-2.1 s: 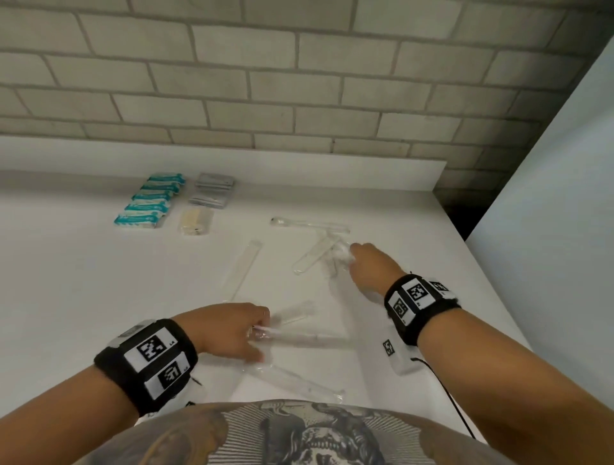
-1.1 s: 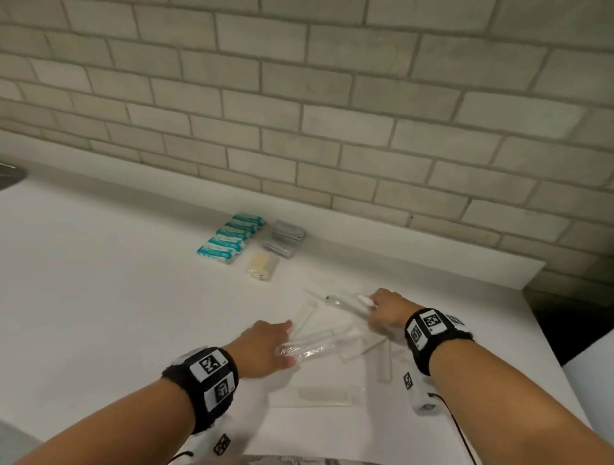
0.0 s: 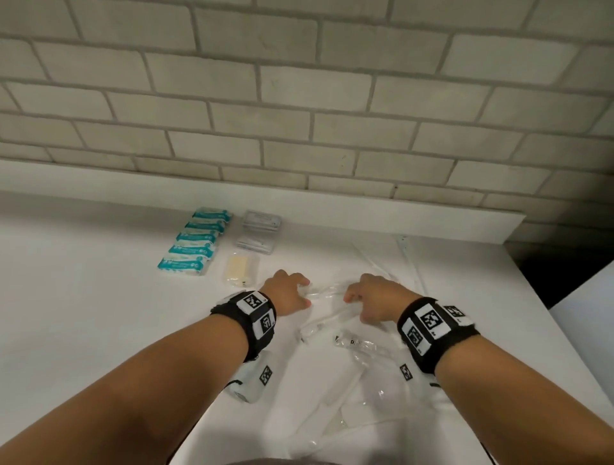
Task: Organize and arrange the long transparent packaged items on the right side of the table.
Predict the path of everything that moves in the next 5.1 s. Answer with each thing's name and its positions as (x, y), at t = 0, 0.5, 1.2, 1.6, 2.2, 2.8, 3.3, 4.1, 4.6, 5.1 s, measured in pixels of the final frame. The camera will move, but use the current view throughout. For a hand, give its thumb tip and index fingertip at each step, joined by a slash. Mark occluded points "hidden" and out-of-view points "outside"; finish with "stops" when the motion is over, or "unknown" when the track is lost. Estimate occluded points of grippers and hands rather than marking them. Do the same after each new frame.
toothbrush in clear wrapper: (326, 290) (331, 258) (282, 290) (306, 274) (303, 253) (302, 245) stops
toothbrush in clear wrapper: (328, 323) (363, 255) (334, 291) (330, 294) (309, 253) (312, 246) stops
toothbrush in clear wrapper: (372, 261) (372, 261) (372, 261) (372, 261) (372, 261) (345, 263) (324, 248) stops
toothbrush in clear wrapper: (411, 262) (411, 262) (411, 262) (411, 262) (411, 262) (411, 262) (411, 262) (364, 266) (334, 255) (331, 248)
left hand: (309, 301)/(307, 283) (317, 246)/(317, 238) (332, 314)/(317, 295) (333, 324)/(319, 293) (307, 294)/(310, 249) (318, 287)/(321, 254) (320, 285)/(319, 251) (326, 287)/(332, 261) (326, 286)/(331, 257) (335, 295)/(344, 268)
right hand: (369, 313)/(349, 304) (378, 276)/(379, 280) (364, 310)/(357, 297) (351, 313)/(335, 279) (313, 278)/(309, 252) (363, 255)/(349, 252) (325, 271)/(319, 255) (374, 263)/(376, 252) (334, 264)/(338, 255) (335, 315)/(344, 309)

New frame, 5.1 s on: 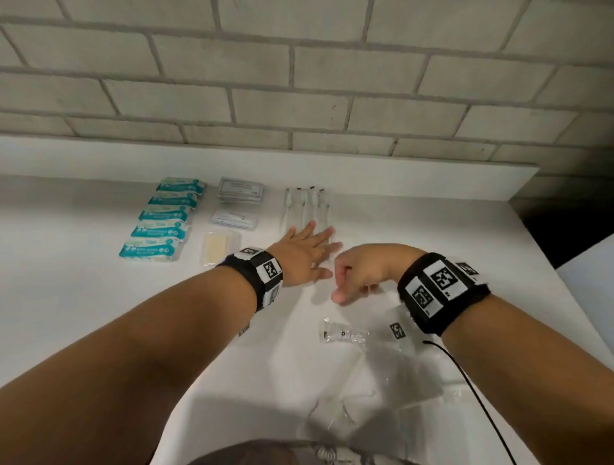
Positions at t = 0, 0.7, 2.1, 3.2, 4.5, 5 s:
toothbrush in clear wrapper: (366, 338) (375, 235) (342, 222) stops
white comb in clear wrapper: (341, 379) (341, 379) (341, 379) (362, 406) (346, 339) (430, 316)
white comb in clear wrapper: hidden hidden hidden (417, 438) (380, 315) (471, 320)
white comb in clear wrapper: hidden hidden hidden (454, 406) (451, 373) (462, 355)
left hand: (331, 273)/(339, 241) (329, 272)/(339, 242) (361, 332)/(351, 315) (340, 459)/(329, 416) (369, 332)/(370, 330) (446, 318)/(429, 316)
right hand: (332, 300)/(341, 290) (393, 229)/(388, 235) (386, 321)/(377, 293) (497, 454)/(499, 418) (442, 362)/(459, 351) (474, 321)/(476, 326)

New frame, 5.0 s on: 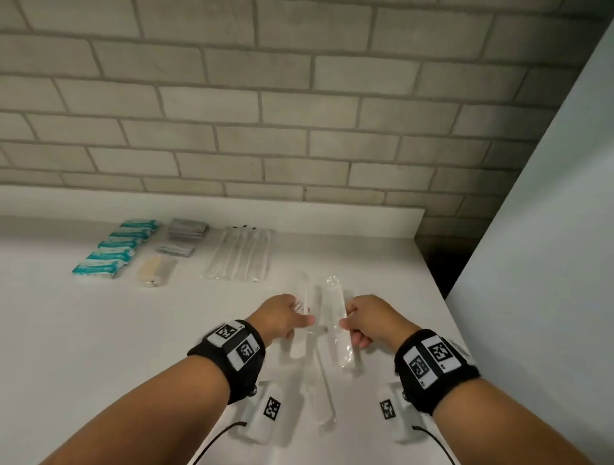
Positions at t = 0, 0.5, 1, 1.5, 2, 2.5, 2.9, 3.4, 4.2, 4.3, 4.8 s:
white comb in clear wrapper: (302, 316) (312, 283) (292, 270) (294, 270) (290, 264) (300, 261) (305, 259) stops
white comb in clear wrapper: (339, 321) (325, 279) (316, 269) (314, 268) (314, 268) (315, 267) (314, 265) (314, 265) (325, 253) stops
white comb in clear wrapper: (332, 353) (345, 341) (345, 341) (345, 341) (350, 271) (346, 275) (337, 271) (334, 269) stops
white comb in clear wrapper: (320, 385) (320, 385) (320, 385) (320, 385) (320, 385) (320, 385) (320, 385) (312, 383) (363, 288) (360, 287) (351, 268)
left hand: (315, 318)/(305, 318) (312, 293)/(315, 270) (297, 276)/(302, 256) (295, 277)/(299, 259) (298, 273)/(303, 254) (317, 285)/(321, 264) (314, 285)/(320, 264) (315, 286)/(321, 264) (336, 285)/(339, 266) (335, 286)/(338, 271) (326, 283)/(338, 272)
right hand: (339, 321)/(341, 325) (327, 289)/(324, 270) (313, 284)/(313, 262) (324, 313)/(339, 295) (347, 251)/(345, 246) (357, 278)/(355, 268) (341, 278)/(333, 262) (291, 323)/(314, 323) (364, 292)/(354, 272) (361, 289)/(352, 268) (346, 277)/(355, 266)

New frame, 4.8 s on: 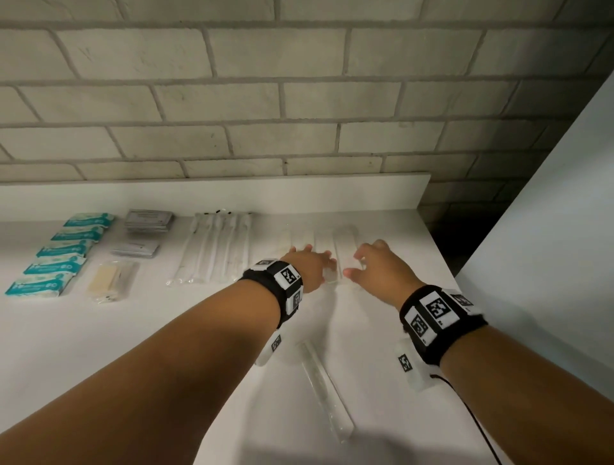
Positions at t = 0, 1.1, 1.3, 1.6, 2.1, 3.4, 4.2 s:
white comb in clear wrapper: (325, 255) (340, 256) (341, 243) (341, 243) (341, 243) (341, 243) (323, 245)
white comb in clear wrapper: (326, 389) (401, 276) (395, 267) (384, 257) (381, 255) (371, 240) (370, 245)
left hand: (320, 277)/(333, 260) (322, 263)/(339, 251) (355, 269)/(352, 248) (360, 274)/(353, 250) (357, 275)/(352, 250) (313, 271)/(312, 248) (286, 269)/(289, 248)
right hand: (343, 271)/(352, 255) (394, 278)/(386, 257) (386, 271)/(378, 249) (375, 260)/(368, 243) (379, 272)/(372, 239) (339, 273)/(330, 257) (317, 280)/(308, 262)

